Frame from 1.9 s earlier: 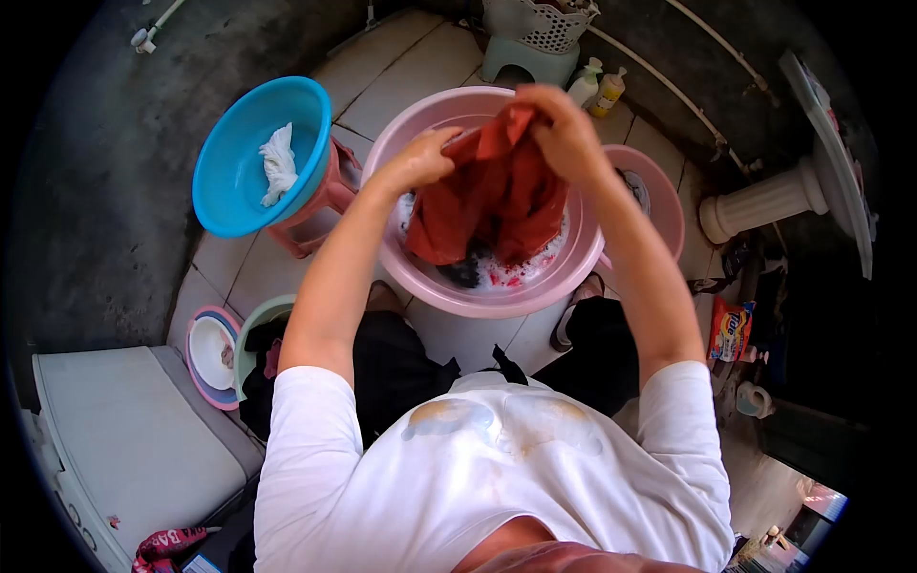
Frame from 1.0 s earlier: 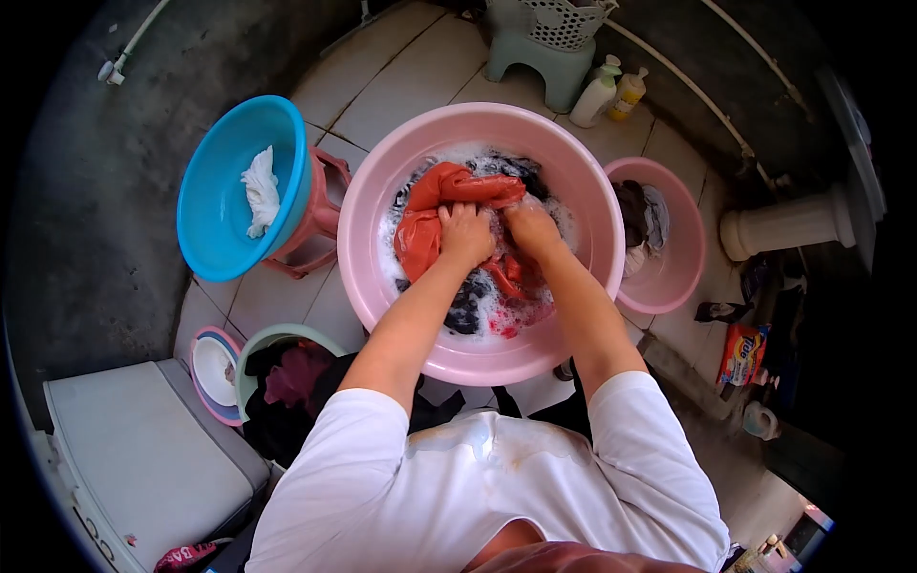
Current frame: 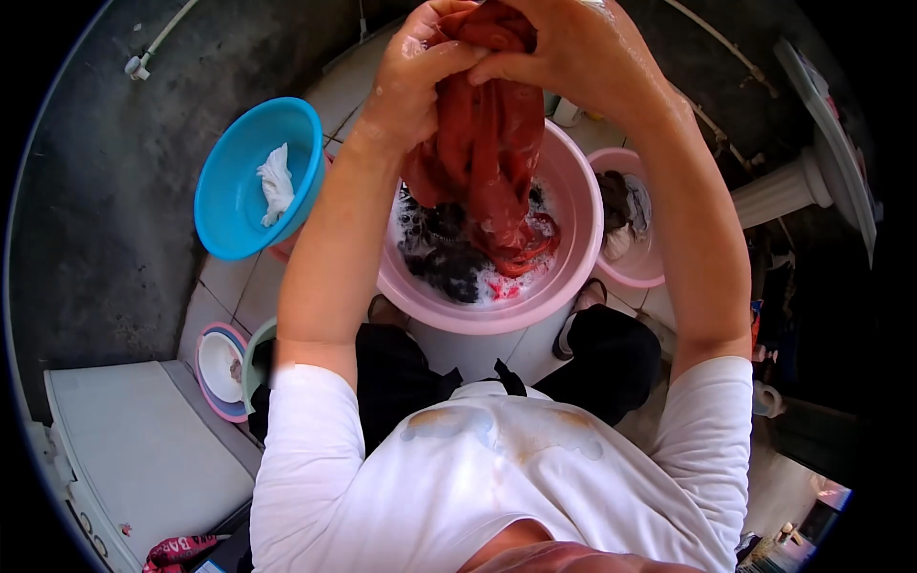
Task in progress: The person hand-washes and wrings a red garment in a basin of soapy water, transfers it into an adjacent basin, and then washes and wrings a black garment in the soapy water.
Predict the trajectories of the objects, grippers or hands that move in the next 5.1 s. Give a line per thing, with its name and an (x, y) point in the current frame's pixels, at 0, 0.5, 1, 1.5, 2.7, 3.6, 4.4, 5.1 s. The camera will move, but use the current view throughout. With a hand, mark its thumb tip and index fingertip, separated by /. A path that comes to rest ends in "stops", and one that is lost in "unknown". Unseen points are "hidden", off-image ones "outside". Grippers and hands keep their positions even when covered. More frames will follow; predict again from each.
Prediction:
rust-red garment: (484, 136) (475, 210) (475, 207) (482, 199) (470, 191) (493, 191) (481, 207) (492, 198)
left hand: (473, 53)/(485, 18) (484, 208)/(475, 186) (481, 195)/(472, 185) (455, 166)/(492, 173) (535, 225)/(528, 201) (489, 170)/(478, 151) (447, 187)/(468, 182) (498, 183)/(494, 167)
right hand: (496, 56)/outside (491, 204)/(496, 192) (499, 194)/(499, 190) (452, 253)/(443, 217) (494, 207)/(509, 167) (520, 175)/(535, 150) (456, 220)/(449, 189) (499, 175)/(511, 137)

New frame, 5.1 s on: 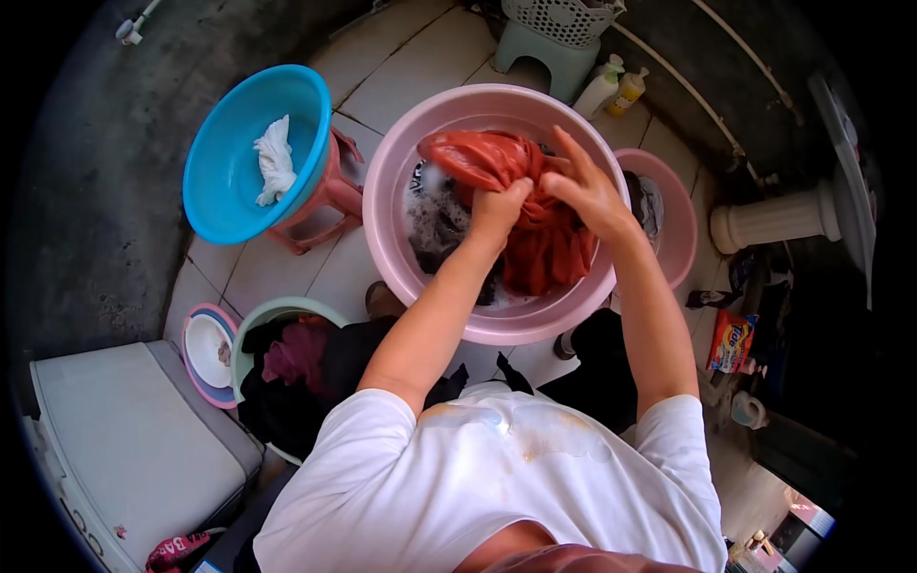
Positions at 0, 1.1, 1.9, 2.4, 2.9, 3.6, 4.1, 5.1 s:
rust-red garment: (523, 201) (498, 178) (505, 223) (512, 187) (511, 181) (506, 197) (501, 174) (533, 173)
left hand: (529, 184)/(525, 164) (447, 136)/(476, 123) (472, 190)/(460, 186) (467, 158)/(493, 211) (461, 160)/(511, 144) (488, 168)/(512, 167) (481, 160)/(517, 155) (568, 231)/(567, 193)
right hand: (539, 179)/(550, 136) (485, 213)/(500, 167) (530, 203)/(527, 188) (550, 155)/(503, 117) (530, 233)/(539, 173) (528, 272)/(560, 195) (523, 231)/(531, 199) (557, 206)/(520, 209)

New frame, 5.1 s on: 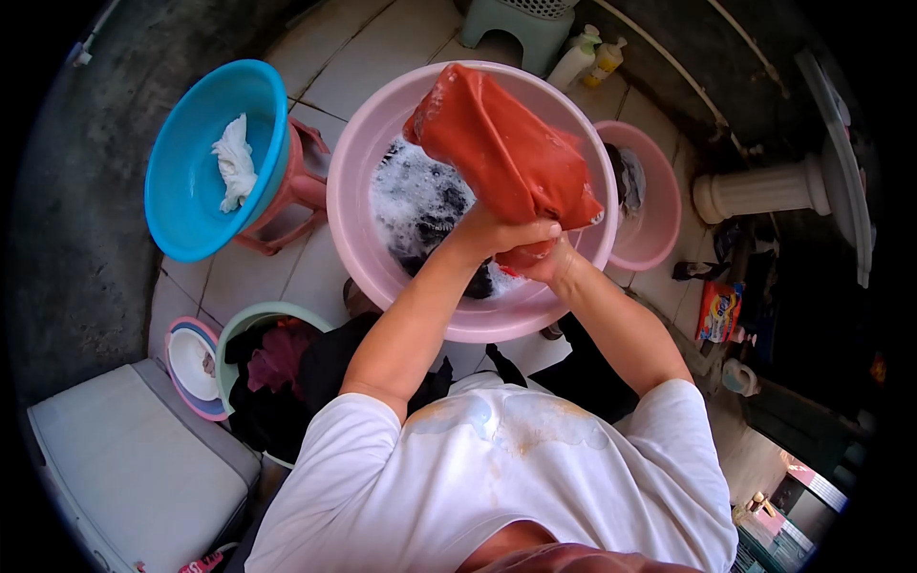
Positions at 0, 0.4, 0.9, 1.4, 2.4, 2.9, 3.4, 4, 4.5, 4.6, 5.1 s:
rust-red garment: (509, 158) (525, 183) (524, 211) (507, 218) (453, 233) (456, 252) (450, 198) (608, 200) (525, 151) (514, 151) (537, 156)
left hand: (552, 222)/(548, 179) (467, 152)/(511, 143) (497, 186)/(527, 189) (485, 172)/(494, 185) (462, 161)/(473, 151) (475, 156)/(490, 152) (438, 158)/(453, 158) (617, 223)/(597, 161) (600, 253)/(612, 236) (587, 249)/(596, 230) (526, 192)/(522, 169)
right hand: (536, 190)/(497, 196) (539, 180)/(502, 166) (501, 123)/(490, 105) (489, 144)/(495, 120) (502, 170)/(508, 143) (468, 184)/(487, 129) (436, 289)/(419, 277) (588, 124)/(566, 121) (502, 58)/(502, 83) (478, 66)/(483, 90) (566, 87)/(546, 97)

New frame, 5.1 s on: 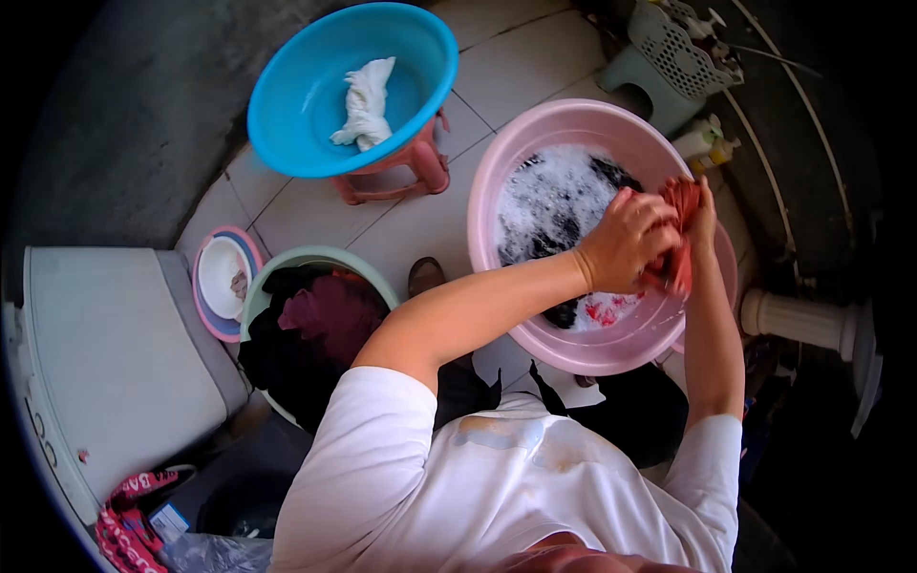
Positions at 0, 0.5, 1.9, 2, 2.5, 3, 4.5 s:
rust-red garment: (676, 229) (563, 125) (366, 93) stops
black garment with white print: (556, 241) (556, 241) (599, 236) (594, 237) (581, 238) (585, 252) (631, 245)
left hand: (660, 256)/(667, 237) (454, 62)/(495, 46) (587, 193)/(592, 210) (576, 203)/(585, 212) (580, 189)/(563, 166) (577, 232)/(567, 224) (665, 162)/(674, 158)
right hand: (701, 176)/(681, 176) (694, 184)/(661, 166) (558, 256)/(561, 226) (556, 238)/(562, 213) (613, 259)/(637, 231) (620, 272)/(623, 245) (631, 260)/(647, 227)

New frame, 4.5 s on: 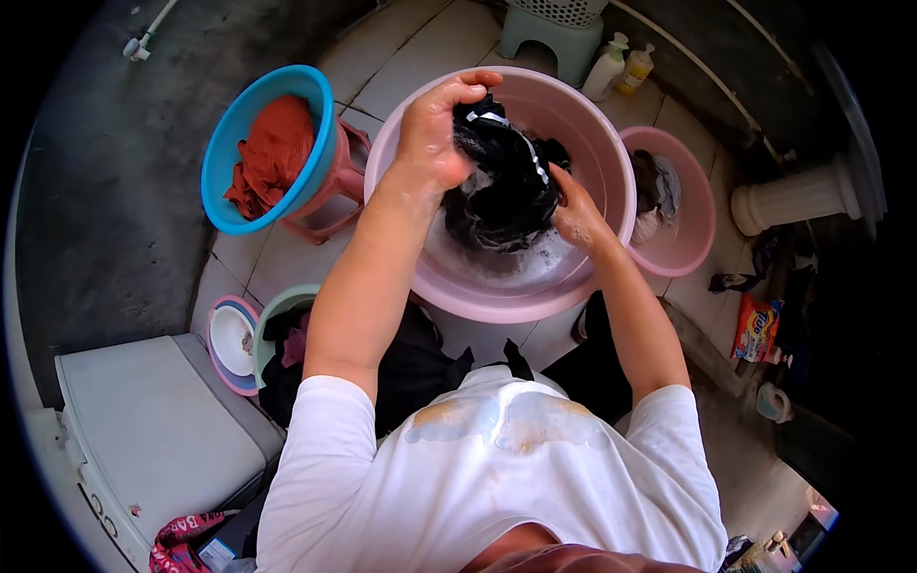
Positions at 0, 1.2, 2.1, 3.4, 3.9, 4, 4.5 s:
black garment with white print: (502, 179) (516, 199) (492, 196) (487, 185) (460, 172) (463, 176) (471, 182)
left hand: (469, 90)/(487, 81) (484, 186)/(491, 175) (459, 159)/(463, 147) (502, 237)/(515, 222) (436, 130)/(451, 116) (416, 127)/(430, 112) (381, 136)/(403, 125)
right hand: (535, 196)/(541, 159) (553, 174)/(553, 149) (509, 242)/(511, 194) (493, 256)/(474, 236) (540, 199)/(540, 179) (555, 181)/(550, 169) (615, 137)/(611, 125)

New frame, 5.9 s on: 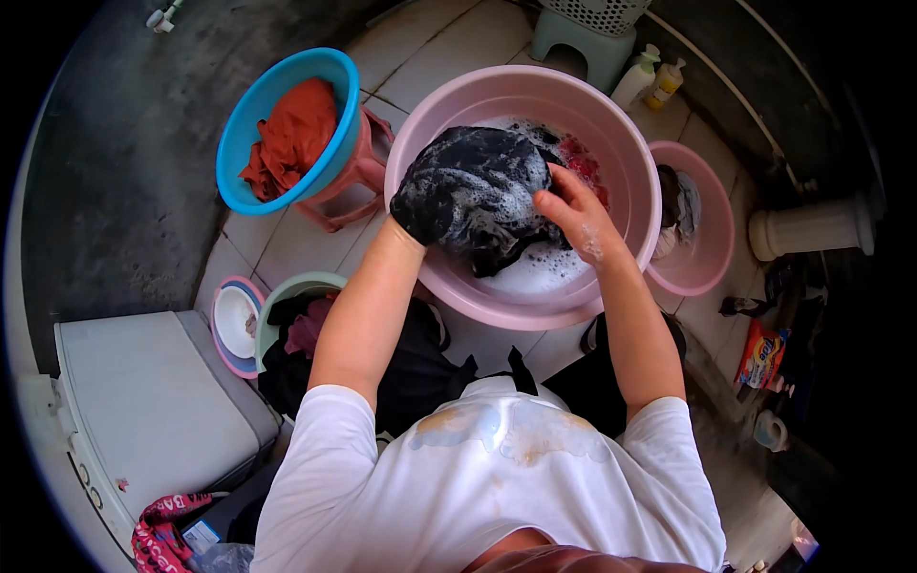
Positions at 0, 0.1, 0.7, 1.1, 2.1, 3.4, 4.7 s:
black garment with white print: (476, 193) (473, 195) (543, 200) (518, 209) (563, 192) (534, 184) (534, 133)
left hand: (458, 151)/(480, 142) (463, 154)/(487, 147) (463, 153)/(501, 172) (510, 171)/(527, 179) (447, 27)/(454, 13) (447, 78)/(454, 66) (385, 15)/outside
right hand: (534, 196)/(530, 166) (529, 202)/(529, 175) (620, 155)/(618, 141) (548, 215)/(556, 188) (658, 175)/(646, 164) (608, 191)/(608, 167) (588, 194)/(582, 175)

